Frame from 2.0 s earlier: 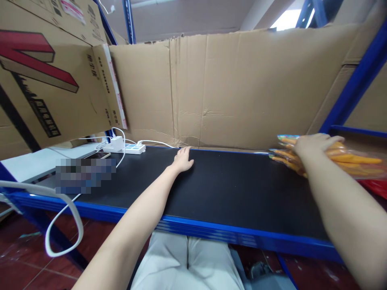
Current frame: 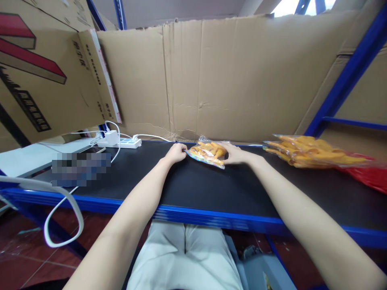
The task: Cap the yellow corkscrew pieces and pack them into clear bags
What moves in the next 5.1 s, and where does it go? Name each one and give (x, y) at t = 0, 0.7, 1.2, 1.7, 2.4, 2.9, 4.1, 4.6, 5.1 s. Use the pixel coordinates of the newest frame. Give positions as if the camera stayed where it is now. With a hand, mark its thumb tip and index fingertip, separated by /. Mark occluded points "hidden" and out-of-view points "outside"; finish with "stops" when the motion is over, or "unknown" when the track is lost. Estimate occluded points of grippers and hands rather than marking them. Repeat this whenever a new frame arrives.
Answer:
clear plastic bag with colorful header: (207, 153) (200, 143) (202, 145) (206, 142) (208, 142) (206, 144) (204, 141) (210, 140) (223, 129)
bunch of yellow corkscrew pieces: (209, 152) (200, 146) (203, 147) (204, 144) (207, 145) (206, 147) (205, 145) (213, 145) (226, 147)
left hand: (184, 153)/(189, 154) (184, 145)/(184, 149) (191, 151)/(187, 152) (194, 141)/(194, 143) (196, 143)/(195, 142) (195, 142)/(194, 144) (194, 139)/(192, 136) (201, 141)/(202, 143) (207, 128)/(210, 130)
right hand: (219, 163)/(215, 142) (217, 144)/(212, 144) (219, 144)/(218, 146) (223, 141)/(223, 140) (222, 135)/(223, 138) (223, 141)/(222, 143) (216, 147)/(213, 145) (225, 141)/(220, 143) (233, 122)/(233, 126)

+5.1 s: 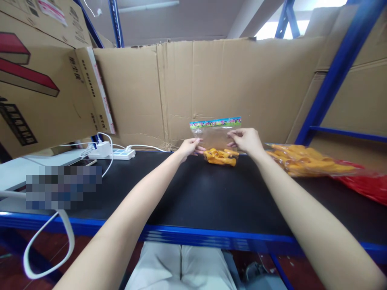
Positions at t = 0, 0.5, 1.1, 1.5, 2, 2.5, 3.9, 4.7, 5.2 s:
clear plastic bag with colorful header: (216, 139) (201, 140) (188, 182) (182, 185) (182, 182) (180, 179) (174, 170) (163, 149) (152, 162)
left hand: (201, 138)/(204, 140) (181, 125)/(181, 132) (179, 152)/(175, 158) (174, 155)/(169, 162) (175, 152)/(174, 156) (176, 151)/(175, 146) (188, 162)/(183, 165) (140, 130)/(138, 126) (143, 157)/(142, 159)
right hand: (225, 133)/(226, 136) (217, 122)/(217, 127) (204, 160)/(204, 164) (201, 168)/(203, 172) (202, 165)/(202, 168) (200, 162)/(200, 164) (198, 160)/(195, 160) (177, 162)/(166, 153) (170, 175)/(156, 170)

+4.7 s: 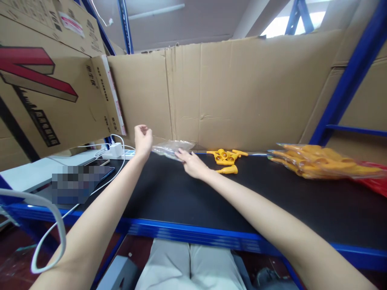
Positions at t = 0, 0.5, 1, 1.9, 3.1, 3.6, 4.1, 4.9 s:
clear plastic bag with colorful header: (172, 150) (161, 163) (176, 152) (168, 151) (152, 142) hidden hidden (142, 152)
left hand: (150, 131)/(148, 128) (152, 158)/(151, 159) (163, 149)/(161, 151) (153, 144)/(153, 148) (149, 161)/(158, 149) unknown
right hand: (185, 163)/(174, 154) (179, 175)/(166, 170) (195, 171)/(180, 166) (192, 172)/(178, 166) (167, 161)/(156, 155) (199, 172)/(190, 169) (220, 168)/(217, 158) (292, 147)/(283, 143)

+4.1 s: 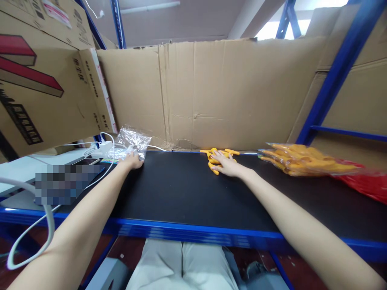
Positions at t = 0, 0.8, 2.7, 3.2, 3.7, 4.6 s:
clear plastic bag with colorful header: (305, 155) (305, 155) (276, 142) (205, 160) (203, 154) (192, 151)
bunch of yellow corkscrew pieces: (301, 154) (301, 154) (270, 142) (201, 160) (202, 154) (190, 154)
right hand: (212, 167)/(210, 156) (279, 147)/(271, 142) (257, 134)/(245, 148) (214, 152)/(219, 167) (216, 148)/(218, 161) (198, 154)/(195, 148)

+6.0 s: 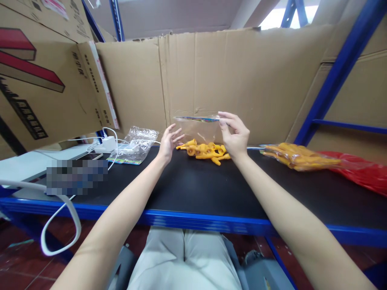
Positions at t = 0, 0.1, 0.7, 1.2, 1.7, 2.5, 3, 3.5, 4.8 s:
clear plastic bag with colorful header: (198, 126) (192, 120) (183, 148) (195, 151) (198, 147) (195, 140) (199, 138) (202, 138) (195, 153)
left hand: (176, 130)/(179, 126) (168, 127)/(180, 129) (177, 139)/(178, 140) (182, 141)/(179, 150) (182, 141)/(177, 152) (172, 137)/(172, 146) (181, 140)/(179, 149) (181, 139)/(177, 149) (181, 142)/(179, 132)
right hand: (222, 122)/(215, 121) (218, 125)/(210, 123) (208, 143)/(208, 146) (208, 142)/(210, 146) (212, 137)/(208, 145) (212, 136)/(213, 144) (220, 135)/(220, 136) (223, 135)/(224, 138) (215, 137)/(213, 139)

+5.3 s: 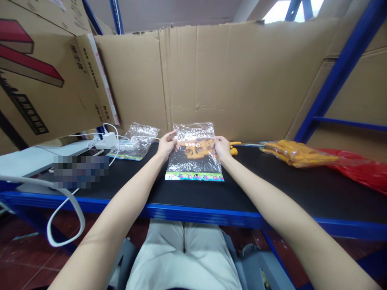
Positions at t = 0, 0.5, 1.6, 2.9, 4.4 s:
clear plastic bag with colorful header: (194, 151) (192, 154) (194, 153) (156, 135) (145, 143)
left hand: (178, 139)/(177, 131) (174, 138)/(175, 131) (183, 141)/(176, 131) (145, 148)/(154, 139) (144, 157)/(148, 141)
right hand: (214, 135)/(214, 140) (210, 135)/(212, 141) (213, 137)/(213, 141) (228, 129)/(229, 130) (217, 136)/(218, 137)

